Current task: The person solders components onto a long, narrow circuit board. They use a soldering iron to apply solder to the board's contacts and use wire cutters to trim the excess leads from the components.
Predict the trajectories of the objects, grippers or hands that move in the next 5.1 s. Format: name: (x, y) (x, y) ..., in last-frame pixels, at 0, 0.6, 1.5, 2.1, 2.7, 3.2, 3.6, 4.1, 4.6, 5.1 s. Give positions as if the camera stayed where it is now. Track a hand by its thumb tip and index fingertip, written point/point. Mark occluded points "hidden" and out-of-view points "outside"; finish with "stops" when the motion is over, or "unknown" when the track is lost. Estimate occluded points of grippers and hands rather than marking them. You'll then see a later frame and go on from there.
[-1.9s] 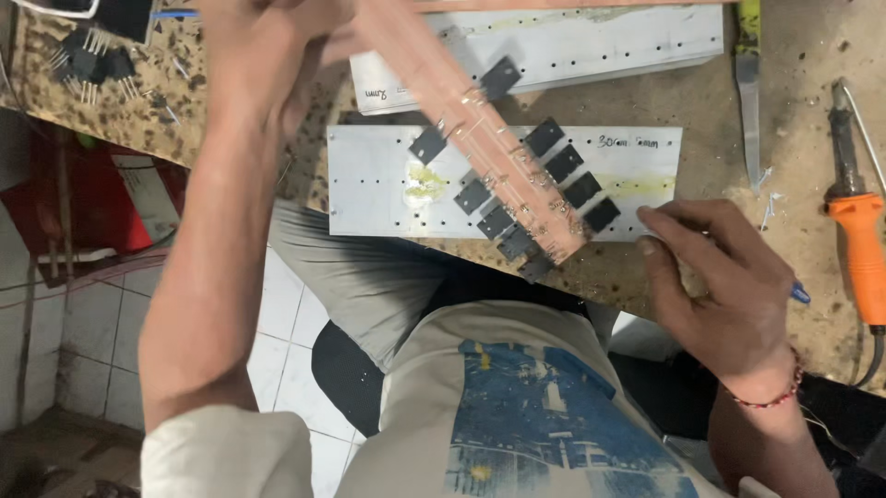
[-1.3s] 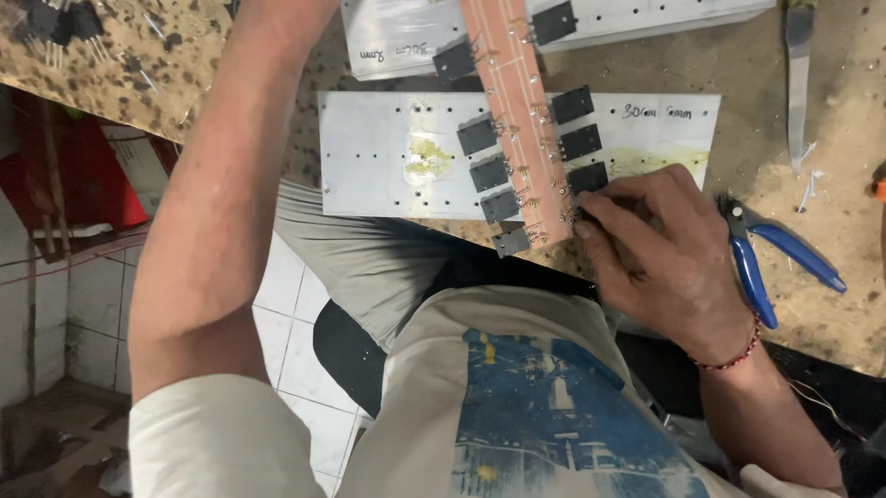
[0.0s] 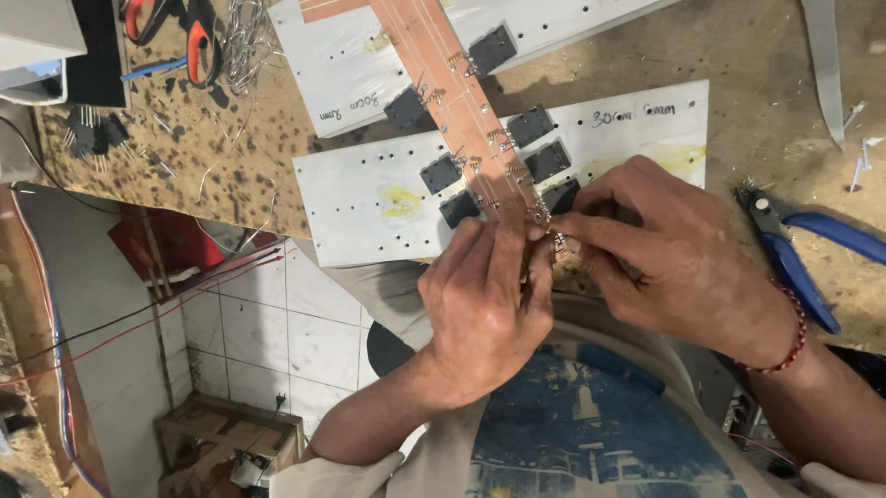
long copper circuit board with black transistors: (448, 91) (446, 89) (449, 88) (452, 83) (461, 79) stops
left hand: (543, 234)/(523, 195) (532, 242)/(508, 209) (530, 249)/(522, 223) (540, 242)/(522, 199) (532, 247)/(523, 219) (531, 246)/(516, 212) (527, 246)/(525, 218) (526, 250)/(524, 217) (540, 244)/(527, 214) (524, 246)/(522, 239)
right hand: (588, 226)/(555, 219) (576, 228)/(558, 229) (575, 228)/(555, 236) (581, 231)/(565, 235) (565, 229)/(561, 235) (570, 236)/(563, 237) (564, 227)/(555, 234) (586, 231)/(569, 225) (565, 249)/(567, 242) (572, 228)/(556, 232)

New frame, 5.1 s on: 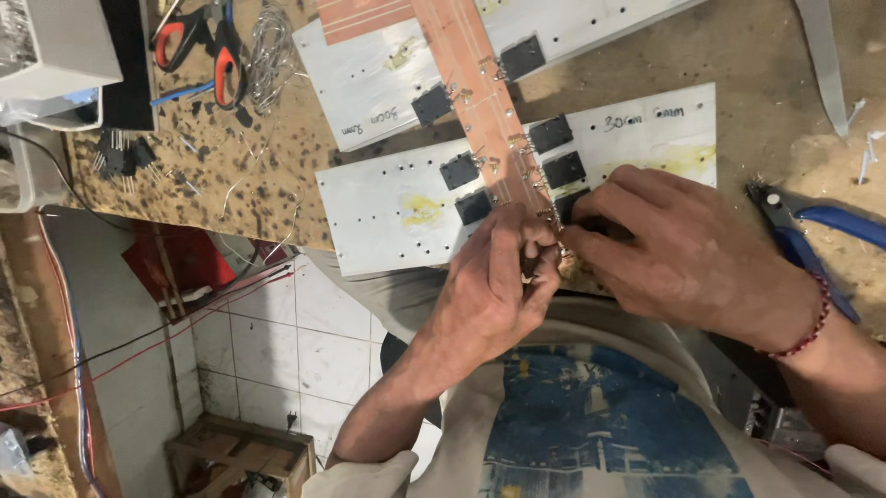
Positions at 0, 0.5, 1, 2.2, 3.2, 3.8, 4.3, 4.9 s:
blue-handled wire cutters: (810, 232) (810, 232) (810, 232) (810, 232) (822, 225) (620, 329) (598, 320) (599, 313)
left hand: (541, 246)/(540, 239) (533, 251)/(532, 228) (541, 252)/(529, 226) (541, 248)/(542, 225) (540, 252)/(526, 233) (546, 253)/(536, 221) (539, 254)/(531, 222) (536, 249)/(529, 240)
right hand: (586, 227)/(571, 231) (558, 245)/(572, 248) (573, 229)/(572, 235) (586, 252)/(573, 248) (804, 247)/(839, 253) (622, 337)/(580, 333) (605, 338)/(577, 328) (607, 340)/(583, 315)

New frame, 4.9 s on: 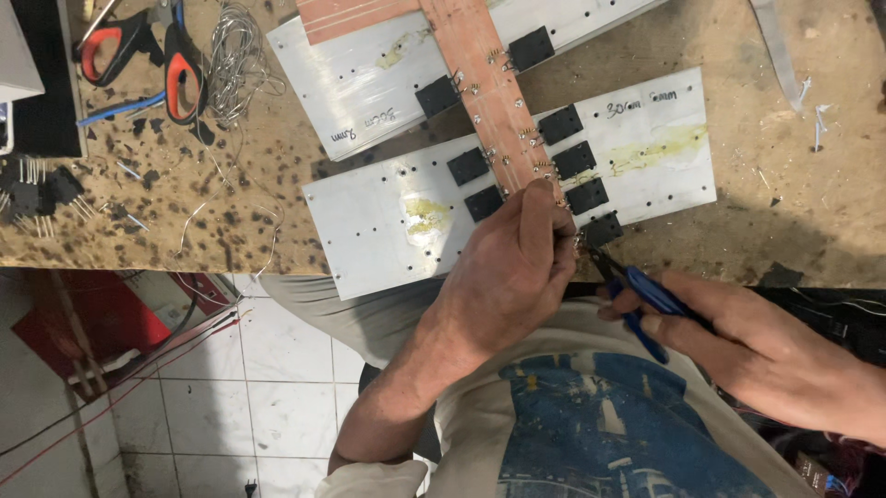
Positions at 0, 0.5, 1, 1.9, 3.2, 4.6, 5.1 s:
long copper circuit board with black transistors: (486, 82) (484, 83) (484, 82) (484, 83) (483, 81) (488, 80) (519, 76)
blue-handled wire cutters: (637, 293) (636, 294) (633, 292) (631, 284) (626, 279) (715, 268) (823, 219)
left hand: (566, 237)/(566, 225) (561, 236)/(561, 231) (559, 237)/(561, 229) (565, 238)/(561, 220) (566, 236)/(559, 214) (568, 244)/(560, 208) (582, 240)/(578, 201)
right hand: (641, 322)/(605, 303) (645, 317)/(609, 304) (641, 309)/(609, 301) (628, 310)/(630, 328) (626, 306)/(631, 323) (703, 300)/(680, 303) (807, 226)/(795, 173)

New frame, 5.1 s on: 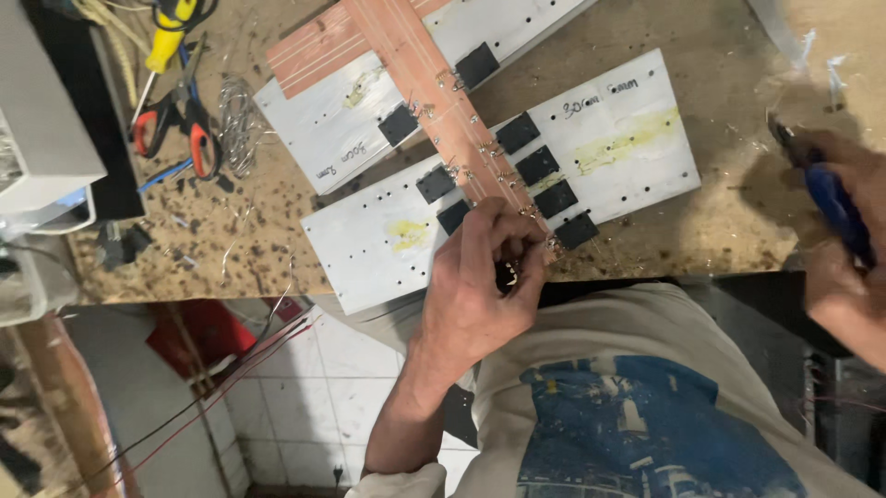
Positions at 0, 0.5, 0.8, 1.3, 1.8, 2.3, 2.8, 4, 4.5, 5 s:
long copper circuit board with black transistors: (440, 104) (453, 97) (453, 101) (435, 107) (422, 112) (425, 111) (428, 110) (450, 111) (439, 117) (425, 137)
blue-handled wire cutters: (828, 191) (784, 236) (630, 300) (622, 290) (617, 293) (617, 290) (621, 292) (811, 122) stops
left hand: (535, 246)/(515, 213) (539, 248)/(530, 217) (539, 246)/(530, 222) (542, 248)/(519, 218) (523, 244)/(509, 236) (524, 248)/(513, 243) (526, 248)/(511, 238) outside (326, 23)/(331, 30) (305, 54)/(316, 64)
right hand: (815, 200)/(798, 139) (750, 238)/(743, 217) (635, 312)/(595, 324) (614, 311)/(590, 302) (598, 317)/(606, 321) (600, 311)/(614, 337) (603, 310)/(599, 316) (634, 226)/(613, 217) (662, 181)/(646, 170) (620, 229)/(578, 221)

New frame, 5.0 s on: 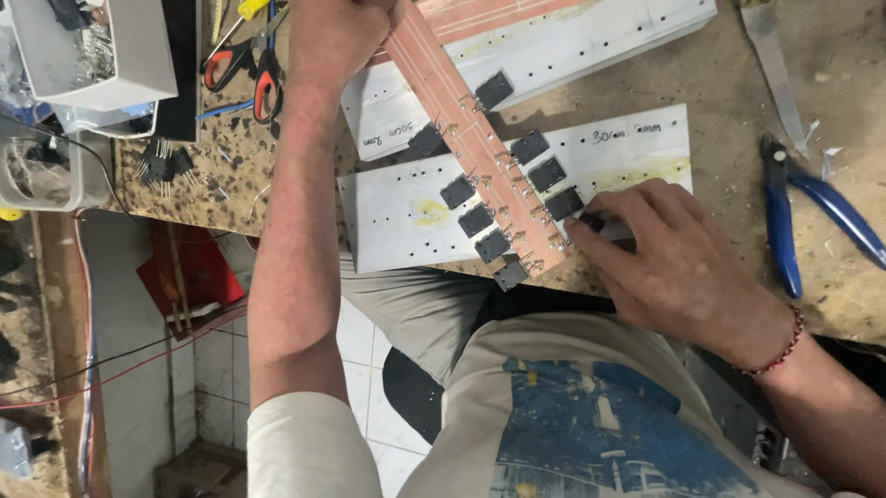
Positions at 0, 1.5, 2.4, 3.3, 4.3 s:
long copper circuit board with black transistors: (458, 123) (440, 146) (447, 146) (455, 145) (459, 141)
left hand: (371, 27)/(379, 37) (336, 56)/(313, 29) (548, 284)/(522, 224) (600, 277)/(575, 227) (603, 265)/(581, 225)
right hand: (607, 244)/(573, 227) (594, 228)/(585, 208) (623, 221)/(590, 202) (653, 204)/(608, 199) (657, 199)/(611, 193)

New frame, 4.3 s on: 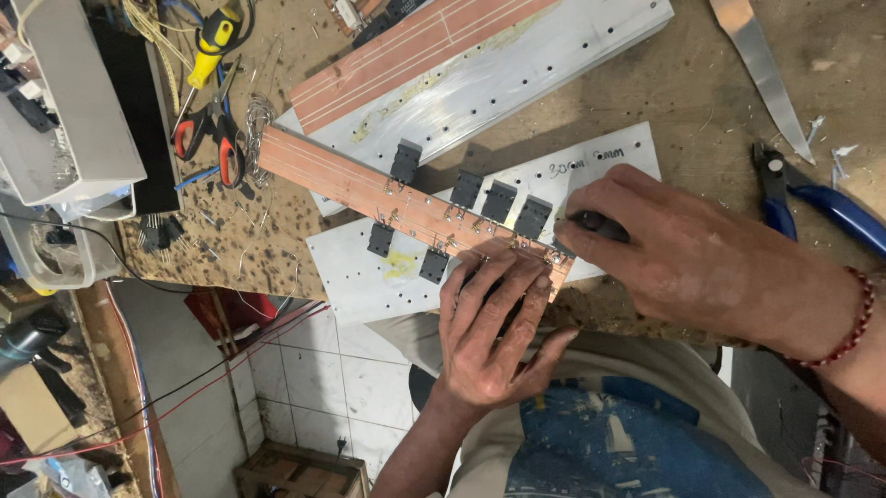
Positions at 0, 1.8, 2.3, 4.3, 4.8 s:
long copper circuit board with black transistors: (407, 206) (387, 218) (401, 204) (395, 220) (395, 220)
left hand: (574, 327)/(547, 285) (497, 351)/(481, 314) (538, 330)/(528, 293) (287, 261)/(249, 252) (184, 333)/(158, 312)
right hand: (638, 235)/(579, 241) (630, 266)/(586, 240) (618, 234)/(563, 235) unknown

